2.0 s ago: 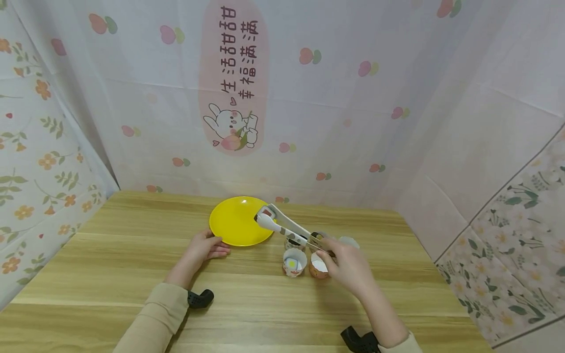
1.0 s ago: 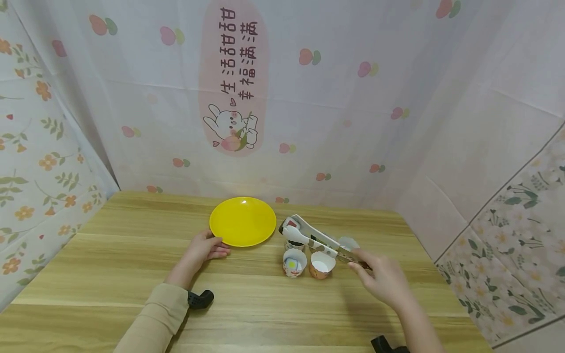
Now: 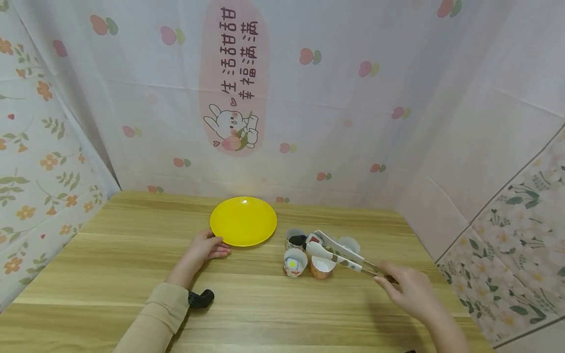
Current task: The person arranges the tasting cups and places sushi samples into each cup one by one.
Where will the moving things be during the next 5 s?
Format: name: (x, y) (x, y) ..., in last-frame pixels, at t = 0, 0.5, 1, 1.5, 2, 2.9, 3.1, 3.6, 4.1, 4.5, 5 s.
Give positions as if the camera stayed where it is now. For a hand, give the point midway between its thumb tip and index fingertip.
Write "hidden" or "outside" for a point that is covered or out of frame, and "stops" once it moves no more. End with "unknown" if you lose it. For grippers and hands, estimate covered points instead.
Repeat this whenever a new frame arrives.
white-tipped metal tongs: (349, 258) (355, 263) (358, 268) (357, 270) (358, 270) (359, 265) (360, 264) (359, 260) (361, 250) (363, 246) (367, 239)
sushi roll with red center: (313, 242) (320, 247) (323, 255) (323, 257) stops
right hand: (378, 279) (386, 282) (389, 285) (388, 288) (387, 288) (389, 284) (389, 283) (387, 278) (386, 271) (387, 265) (389, 260)

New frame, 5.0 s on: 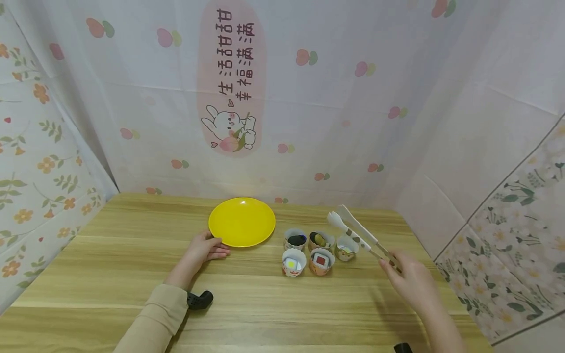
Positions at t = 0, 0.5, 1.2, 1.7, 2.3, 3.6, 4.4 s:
white-tipped metal tongs: (365, 238) (368, 232) (374, 230) (377, 232) (375, 238) (371, 244) (370, 244)

